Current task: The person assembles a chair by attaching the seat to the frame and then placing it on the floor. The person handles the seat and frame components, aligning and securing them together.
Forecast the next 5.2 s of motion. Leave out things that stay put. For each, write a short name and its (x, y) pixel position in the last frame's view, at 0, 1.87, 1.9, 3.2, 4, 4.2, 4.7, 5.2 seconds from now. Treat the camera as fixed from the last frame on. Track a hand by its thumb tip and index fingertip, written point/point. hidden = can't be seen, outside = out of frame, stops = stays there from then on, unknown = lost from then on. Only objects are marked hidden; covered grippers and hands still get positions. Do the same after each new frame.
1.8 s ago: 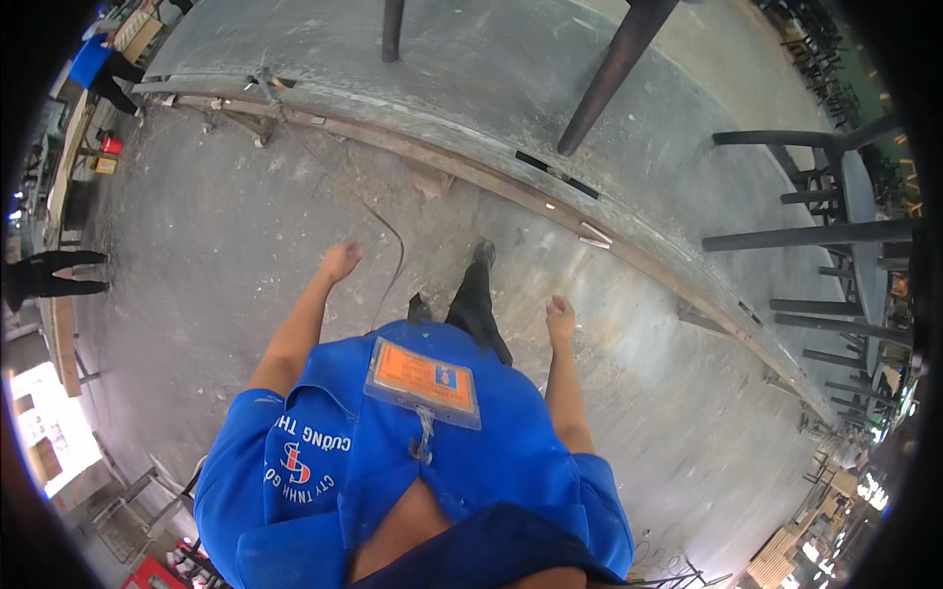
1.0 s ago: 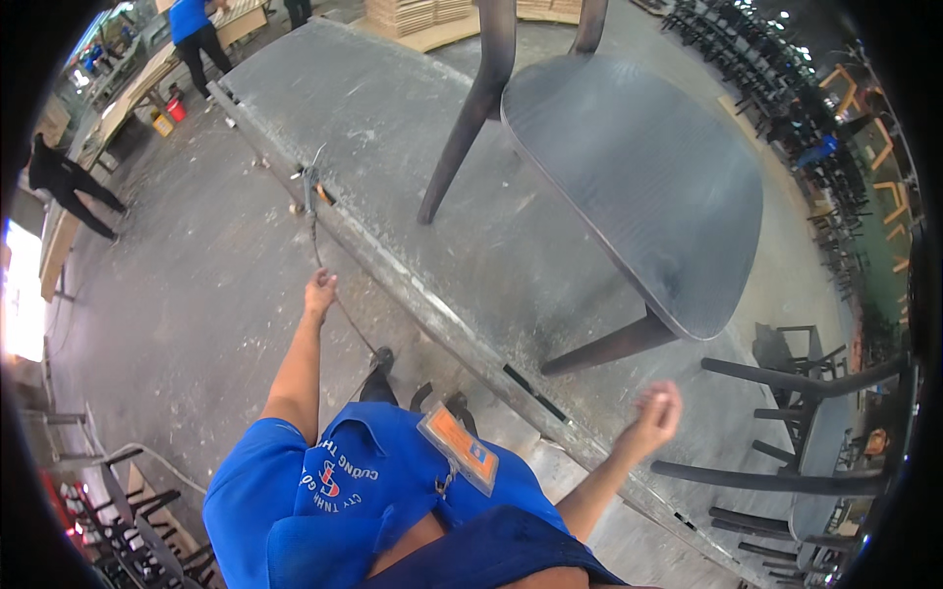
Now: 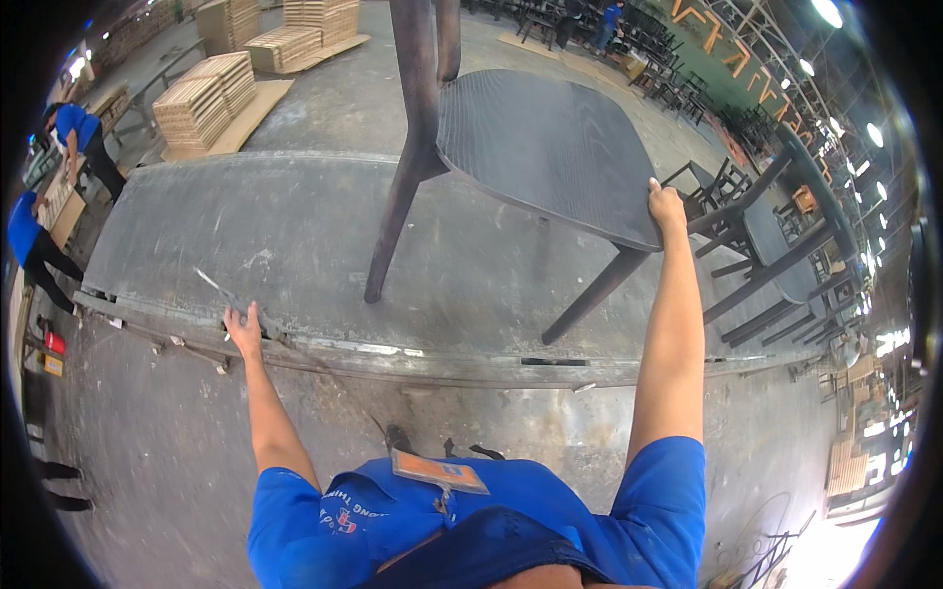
dark wooden chair: (530, 155) (501, 236) (504, 234) (481, 231) (464, 203) (460, 203) (464, 181) (482, 183)
air blow gun with hose: (233, 303) (534, 366) (556, 364) (328, 522) outside hidden (342, 576) (301, 440)
left hand: (248, 302)/(238, 307) (555, 404)/(512, 318) (563, 384)/(514, 297) (351, 527)/(314, 488) outside unknown
right hand: (652, 178)/(662, 193) (680, 271)/(699, 241) (677, 272)/(693, 240) (642, 236)/(668, 195) (626, 219)/(652, 175) (623, 225)/(651, 178) (612, 198)/(640, 152) (614, 180)/(645, 145)

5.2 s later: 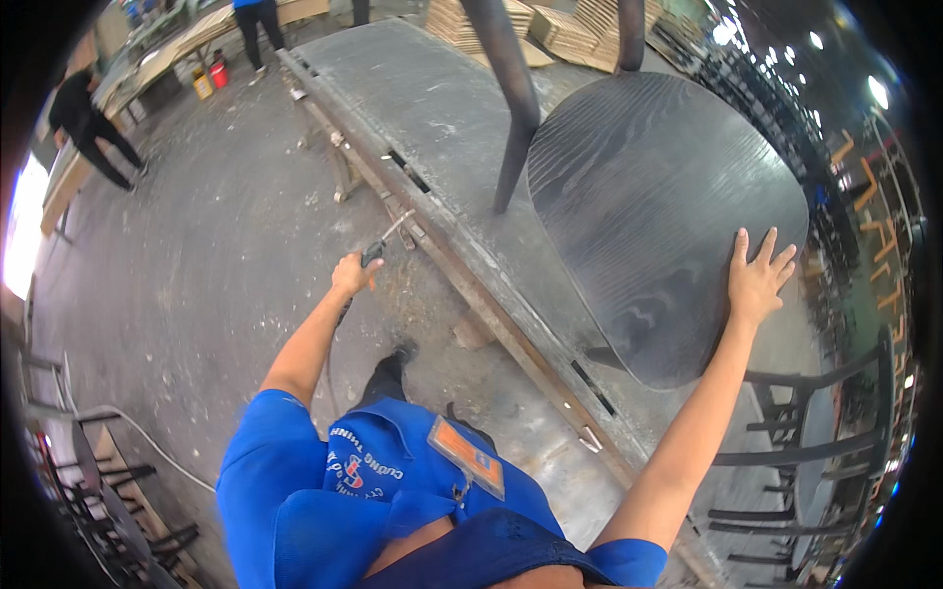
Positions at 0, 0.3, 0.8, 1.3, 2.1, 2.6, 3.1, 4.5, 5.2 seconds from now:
dark wooden chair: (648, 214) (631, 214) (643, 192) (644, 215) (630, 190) (622, 210) (624, 195) (621, 185) (624, 115)
air blow gun with hose: (373, 252) (404, 170) (409, 173) stops
left hand: (385, 261)/(361, 255) (412, 179)/(395, 173) (439, 150)/(422, 138) (420, 17)/(393, 5) (400, 43)/(369, 32) (365, 54)/(339, 43) (386, 49)/(356, 37) (376, 43)/(348, 35) outside
right hand: (743, 233)/(776, 230) (741, 252)/(775, 240) (735, 245)/(766, 234) (587, 316)/(632, 266) (608, 357)/(656, 306) (652, 314)/(712, 282) (598, 317)/(661, 279) (632, 367)/(681, 391) (643, 369)/(647, 378)

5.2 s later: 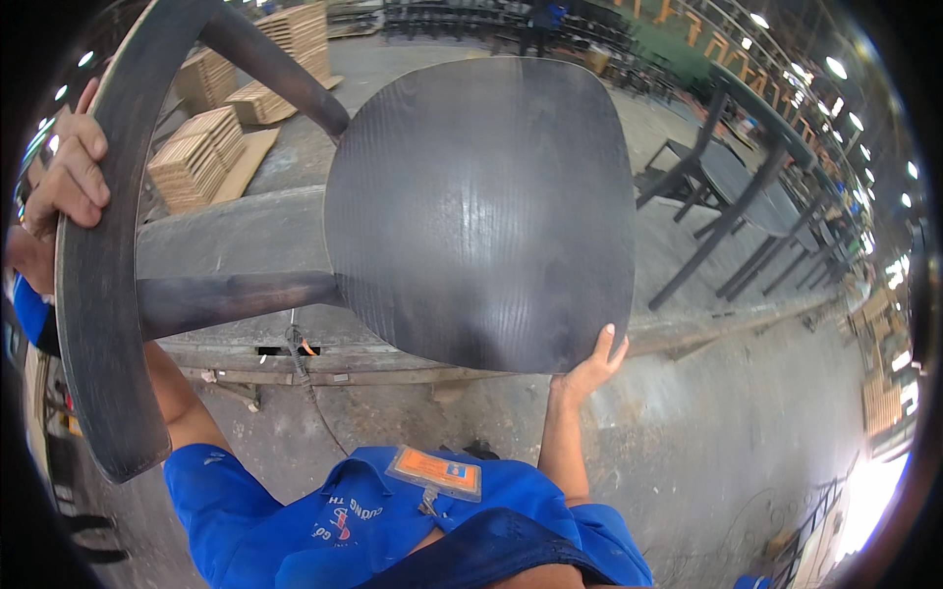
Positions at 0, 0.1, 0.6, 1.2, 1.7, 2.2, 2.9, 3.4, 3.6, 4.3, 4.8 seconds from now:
dark wooden chair: (464, 218) (455, 195) (341, 157) (255, 260) (237, 300) (241, 328) (238, 317) (231, 333) (240, 316) (220, 325) (262, 299)
left hand: (51, 167)/(85, 143) (35, 228)/(80, 198) outside/(178, 504) outside/(168, 563) outside/(239, 581) outside outside outside outside/(215, 588) outside/(220, 587) outside/(208, 585)
right hand: (613, 327)/(616, 320) (614, 293)/(615, 289) (485, 87)/(485, 86) (414, 82)/(416, 73) (419, 103)/(439, 88) (416, 145)/(433, 112) (422, 153)/(431, 119) (386, 177)/(409, 113) (327, 199)/(344, 127) (268, 191)/(295, 109) (282, 190)/(308, 104)

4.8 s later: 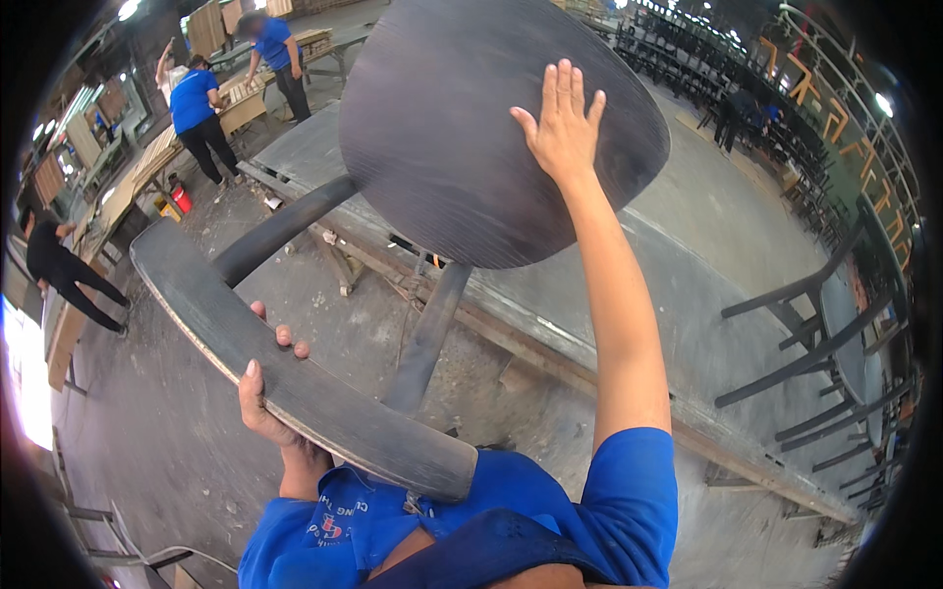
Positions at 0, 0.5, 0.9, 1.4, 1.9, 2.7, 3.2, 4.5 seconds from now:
dark wooden chair: (486, 147) (481, 146) (480, 144) (484, 141) (490, 135) (449, 142) (478, 131) (476, 126)
left hand: (252, 365)/(243, 312) (235, 347)/(231, 301) (238, 340)/(230, 295) (233, 330)/(223, 283) (226, 330)/(220, 281) (239, 349)/(237, 291) (235, 347)/(232, 289) (211, 324)/(217, 280)
right hand: (512, 114)/(556, 69) (498, 149)/(534, 99) (497, 138)/(538, 93) (506, 100)/(550, 60) (566, 105)/(607, 71) (450, 50)/(489, 3) (408, 268)/(397, 245) (233, 523)/(147, 484)

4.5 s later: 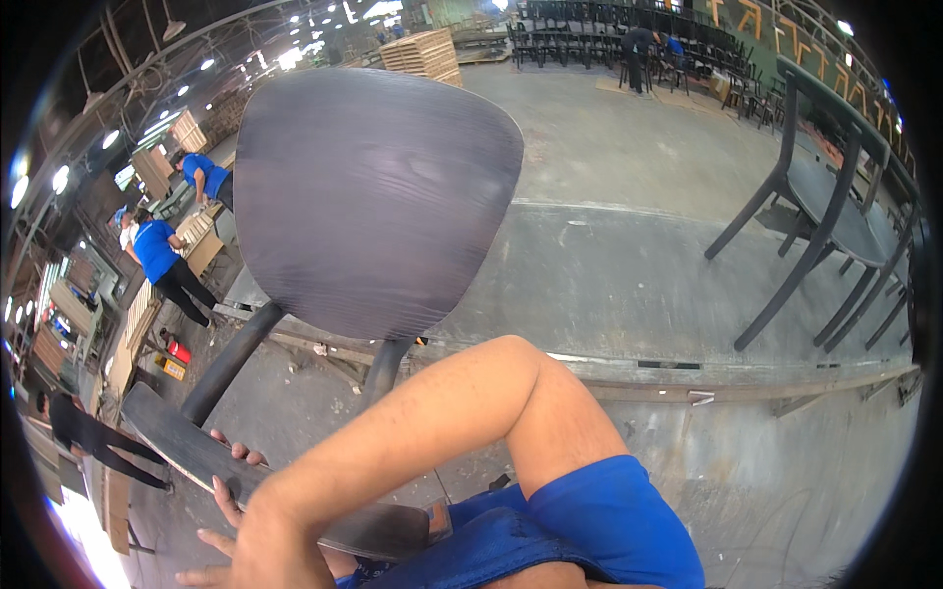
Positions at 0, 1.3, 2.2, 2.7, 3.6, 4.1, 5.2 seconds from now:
dark wooden chair: (368, 214) (389, 192) (518, 205) (517, 193) (491, 180) (451, 178) (504, 163)
left hand: (215, 478)/(210, 438) (164, 322)/(180, 284) (238, 225)/(261, 203) (238, 212)/(258, 194) (234, 205)/(262, 173) (232, 177)/(257, 143) (315, 196)/(342, 167)
right hand: outside (540, 136)/(554, 130) (632, 247)/(645, 241) (565, 266)/(582, 216) (488, 128)/(515, 80) (587, 105)/(613, 72) (616, 158)/(602, 163)

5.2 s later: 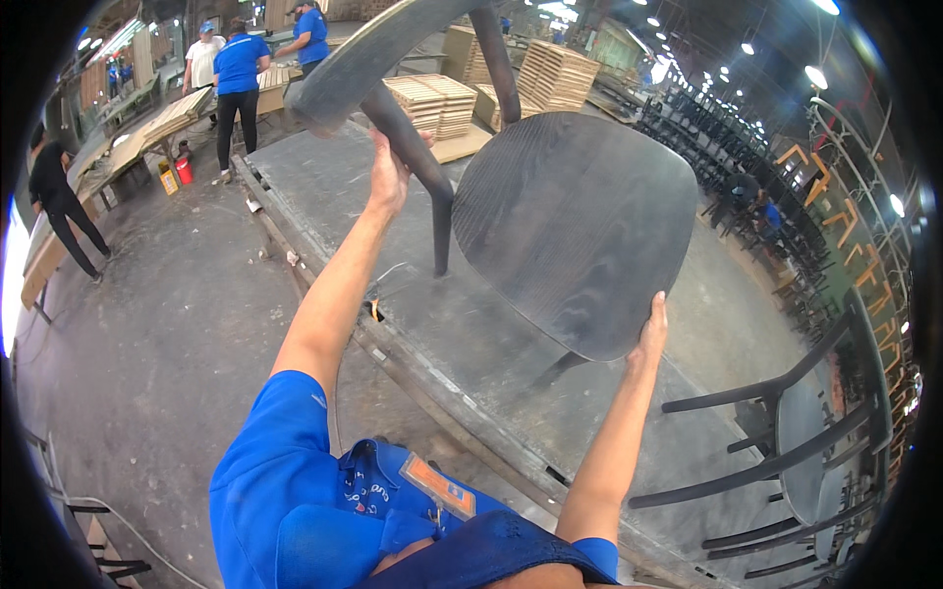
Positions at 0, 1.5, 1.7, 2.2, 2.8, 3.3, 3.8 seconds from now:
dark wooden chair: (560, 228) (595, 232) (601, 250) (601, 250) (636, 247) (665, 212) (681, 214)
left hand: (368, 131)/(414, 121) (613, 91)/(616, 54) (655, 132)/(663, 94) (441, 176)/(435, 157) (486, 316)/(457, 298) (504, 251)/(508, 249) (375, 330)/(361, 321)
right hand: (661, 291)/(646, 285) (520, 324)/(550, 325) (543, 395)/(580, 395) (596, 447)/(630, 440) (655, 398)/(657, 399) (707, 351)/(705, 363) (716, 341)/(719, 352)

